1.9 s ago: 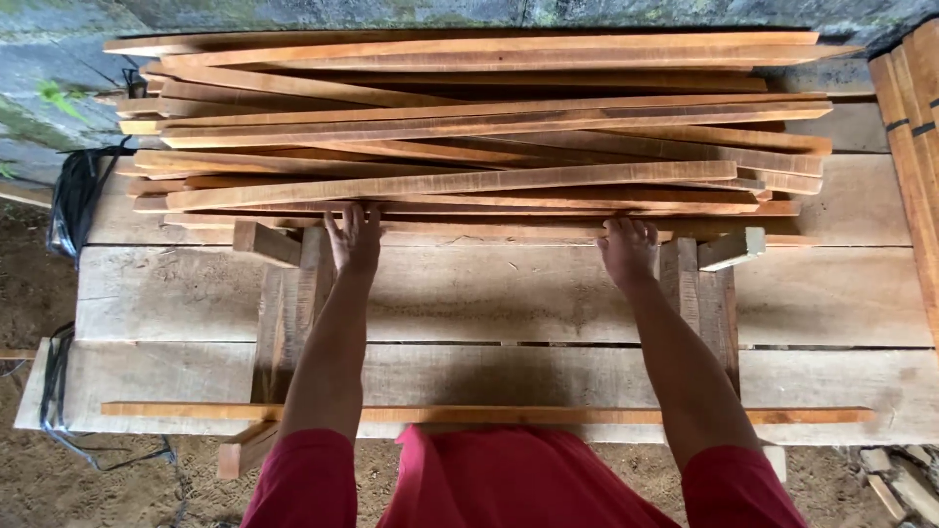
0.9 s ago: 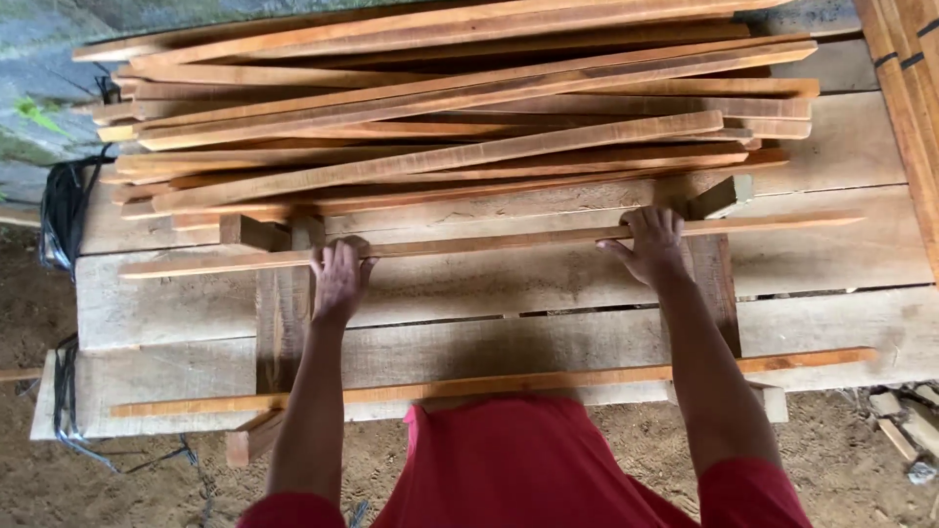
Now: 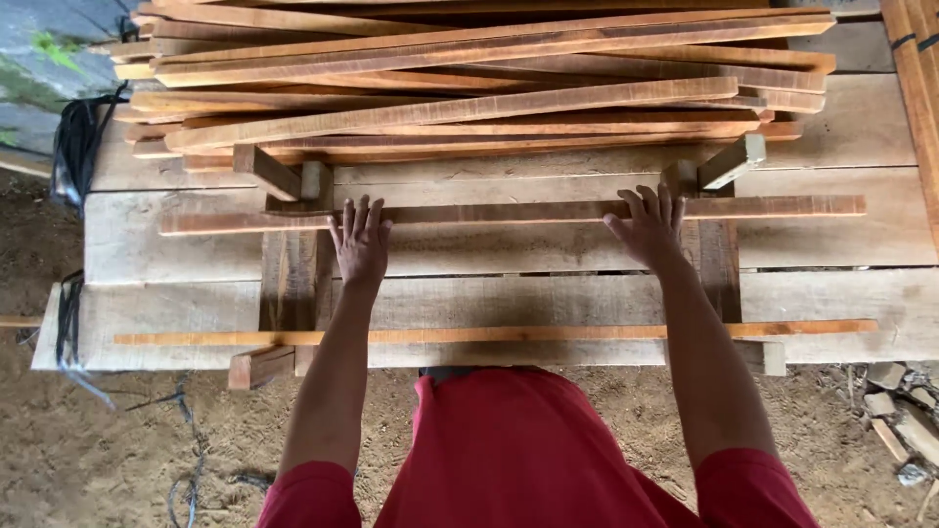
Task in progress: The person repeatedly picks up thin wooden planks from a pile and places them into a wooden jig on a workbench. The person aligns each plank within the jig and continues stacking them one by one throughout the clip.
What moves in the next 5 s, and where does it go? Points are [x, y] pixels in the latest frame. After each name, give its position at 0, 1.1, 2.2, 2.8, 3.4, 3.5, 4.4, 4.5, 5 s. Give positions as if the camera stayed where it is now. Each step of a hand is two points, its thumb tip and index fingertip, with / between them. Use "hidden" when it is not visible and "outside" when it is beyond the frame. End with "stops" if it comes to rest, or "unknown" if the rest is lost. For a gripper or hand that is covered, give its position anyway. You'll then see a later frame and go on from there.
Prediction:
thin wooden plank: [511, 213] [501, 226] [493, 232] [499, 242] [507, 263] [506, 265] [502, 294] stops
left hand: [391, 221]/[381, 198] [390, 250]/[379, 221] [392, 255]/[388, 229] [390, 256]/[391, 241] [391, 266]/[386, 256] [392, 270]/[387, 257] [388, 266]/[388, 280] [385, 272]/[383, 287] [397, 272]/[390, 288]
right hand: [607, 220]/[621, 194] [618, 254]/[640, 214] [619, 253]/[635, 218] [619, 243]/[626, 240] [598, 269]/[620, 259] [597, 267]/[614, 254] [602, 264]/[612, 285] [606, 267]/[613, 287] [601, 263]/[609, 293]

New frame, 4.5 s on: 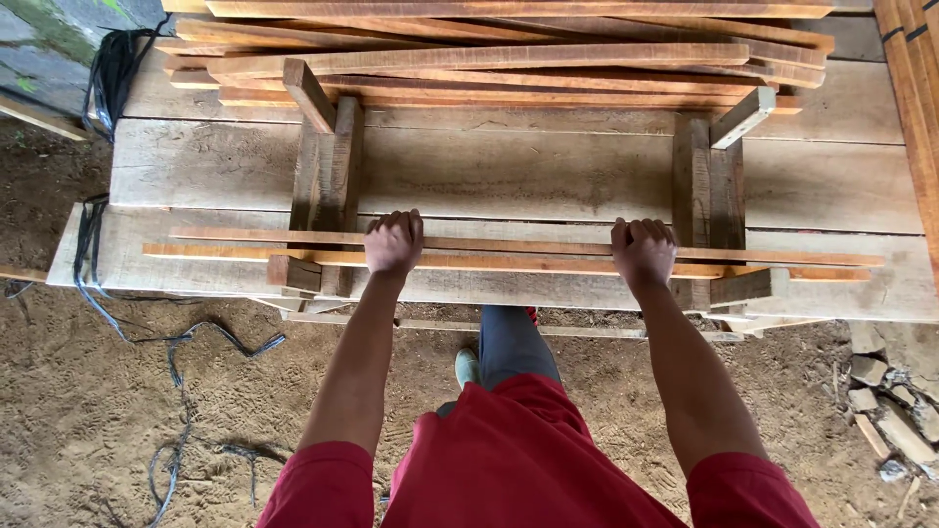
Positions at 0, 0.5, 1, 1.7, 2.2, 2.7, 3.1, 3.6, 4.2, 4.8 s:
thin wooden plank: [497, 76] [497, 76] [497, 76] [497, 76] [488, 57] [512, 65] [537, 28] [497, 133] [504, 148] [505, 170]
left hand: [411, 220]/[408, 237] [421, 222]/[413, 242] [428, 242]/[408, 248] [407, 149]/[403, 152] [411, 83]/[410, 32] [393, 76]/[386, 59] [409, 64]/[390, 33] [410, 153]/[398, 128] [434, 155]/[413, 133] [421, 177]/[413, 157]
right hand: [621, 224]/[627, 243] [617, 219]/[623, 249] [599, 244]/[619, 262] [616, 154]/[621, 156] [577, 100]/[589, 67] [615, 96]/[617, 68] [654, 55]/[689, 26] [614, 161]/[631, 135] [601, 156]/[609, 157] [611, 183]/[620, 167]

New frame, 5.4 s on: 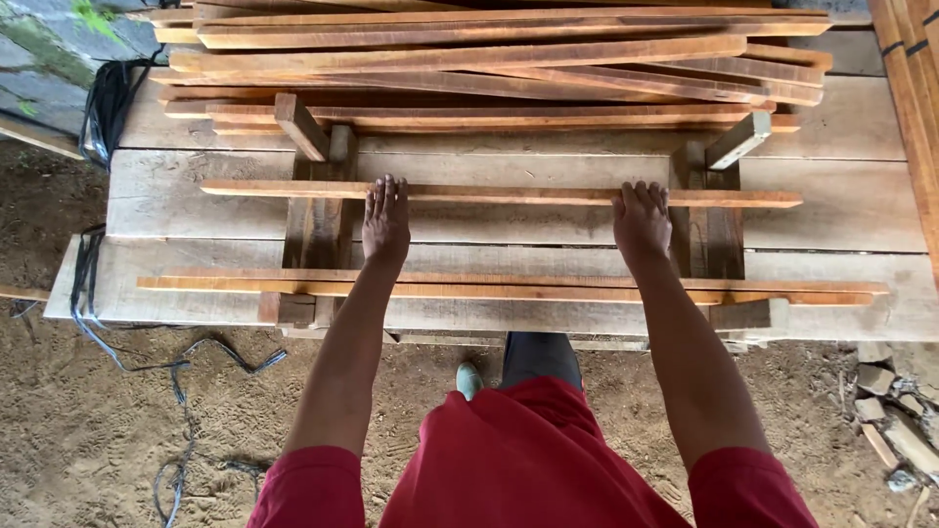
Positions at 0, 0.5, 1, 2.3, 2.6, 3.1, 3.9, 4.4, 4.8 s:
thin wooden plank: [502, 195] [500, 204] [499, 214] [493, 226] [492, 237] [489, 255] [486, 255] [499, 255] [499, 255]
left hand: [405, 212]/[401, 178] [415, 221]/[403, 197] [411, 222]/[406, 199] [408, 225]/[401, 204] [413, 227]/[411, 232] [409, 222]/[407, 248] [413, 227]/[406, 250] [422, 156]/[413, 168] [377, 101]/[368, 67]
right hand: [614, 199]/[625, 185] [607, 209]/[620, 208] [611, 225]/[620, 215] [602, 238]/[614, 217] [606, 244]/[613, 228] [615, 240]/[612, 253] [609, 233]/[613, 251] [613, 161]/[616, 175] [609, 74]/[619, 36]

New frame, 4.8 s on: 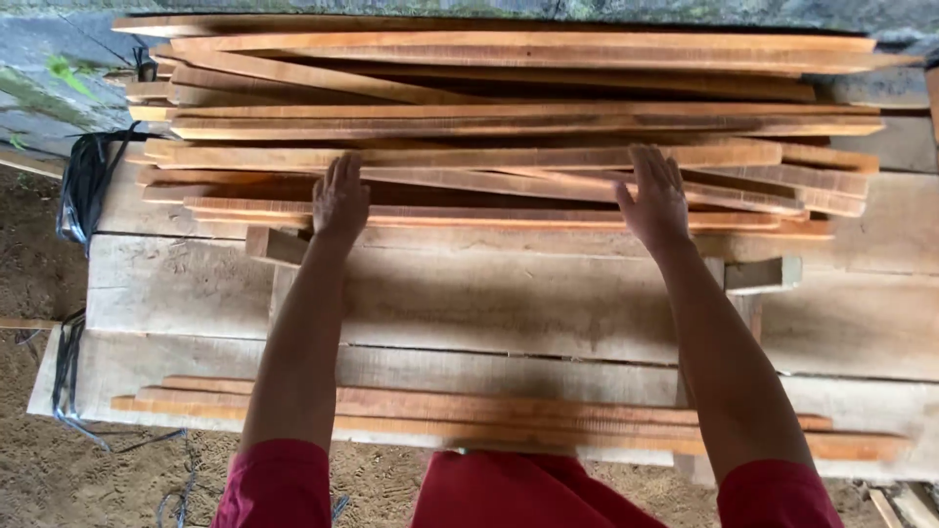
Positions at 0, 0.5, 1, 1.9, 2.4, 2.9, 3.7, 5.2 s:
thin wooden plank: [469, 157] [487, 174] [511, 212] [504, 275] [515, 283] [507, 280] [512, 304] [507, 341]
left hand: [367, 189]/[357, 156] [344, 194]/[336, 155] [367, 195]/[366, 188] [391, 277]/[393, 261] [422, 291]/[409, 256] [420, 275]/[400, 248] [404, 308]/[403, 277] [419, 323]/[415, 314]
right hand: [620, 184]/[632, 147] [591, 180]/[612, 157] [682, 215]/[671, 197] [607, 287]/[593, 269] [587, 289]/[595, 267] [587, 275]/[595, 255] [609, 314]/[609, 283] [597, 344]/[604, 331]

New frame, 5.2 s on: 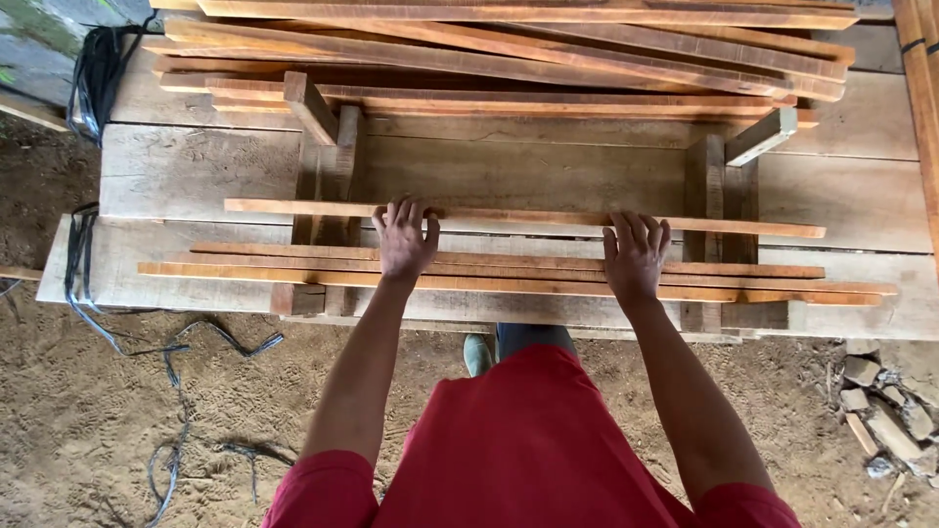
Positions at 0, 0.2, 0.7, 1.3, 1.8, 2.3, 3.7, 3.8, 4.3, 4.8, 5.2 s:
thin wooden plank: [522, 216] [522, 227] [524, 239] [527, 252] stops
thin wooden plank: [491, 43] [491, 43] [491, 43] [491, 43] [491, 43] [491, 50] [518, 166] [517, 168] [520, 159] [522, 177] [524, 189]
left hand: [434, 216]/[430, 207] [433, 220]/[427, 215] [434, 226]/[429, 227] [428, 225]/[422, 244] [430, 221]/[415, 223] [396, 73]/[397, 54] [424, 178]/[417, 158] [429, 178]/[418, 158] [431, 165]/[412, 116] [431, 175]/[418, 141] [428, 193]/[419, 167]
right hand: [603, 230]/[611, 213] [597, 234]/[609, 222] [596, 244]/[609, 227] [605, 236]/[612, 255] [610, 188]/[613, 197] [596, 83]/[607, 52] [625, 183]/[649, 158] [615, 182]/[640, 161] [612, 174]/[623, 139] [616, 187]/[625, 164] [617, 201]/[631, 177]

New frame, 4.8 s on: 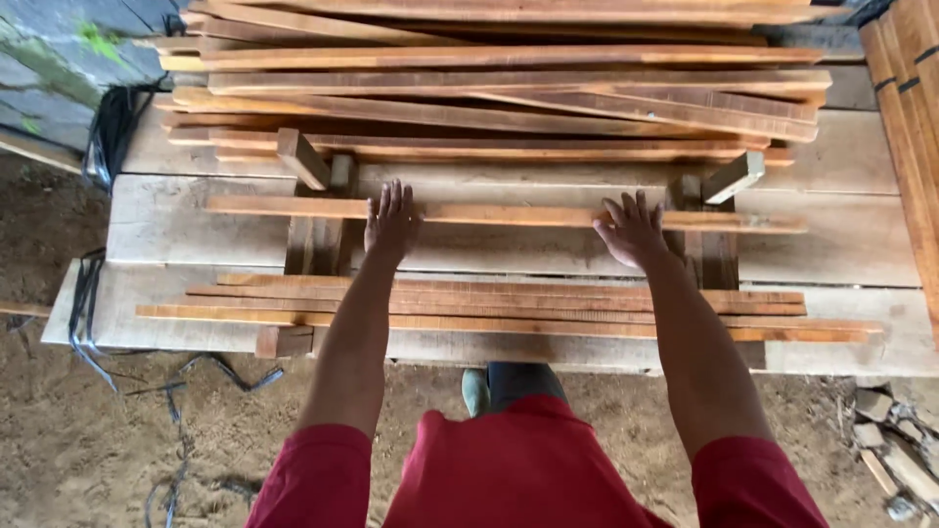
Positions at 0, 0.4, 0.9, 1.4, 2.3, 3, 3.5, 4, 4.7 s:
thin wooden plank: [506, 216] [508, 229] [512, 243] [504, 247] [502, 277] [502, 276] [503, 289] stops
thin wooden plank: [518, 81] [518, 81] [518, 81] [518, 81] [518, 81] [518, 81] [518, 81] [515, 42] [518, 76]
left hand: [420, 214]/[407, 183] [416, 232]/[407, 208] [400, 244]/[401, 235] [404, 250]/[402, 236] [419, 242]/[399, 255] [414, 250]/[400, 272] [396, 189]/[389, 196] [387, 87]/[377, 52] [377, 106]/[369, 77]
right hand: [596, 225]/[604, 202] [596, 238]/[609, 215] [608, 238]/[619, 231] [589, 257]/[620, 242] [604, 256]/[614, 274] [608, 248]/[612, 274] [615, 180]/[625, 193] [594, 79]/[601, 33] [620, 116]/[638, 80]

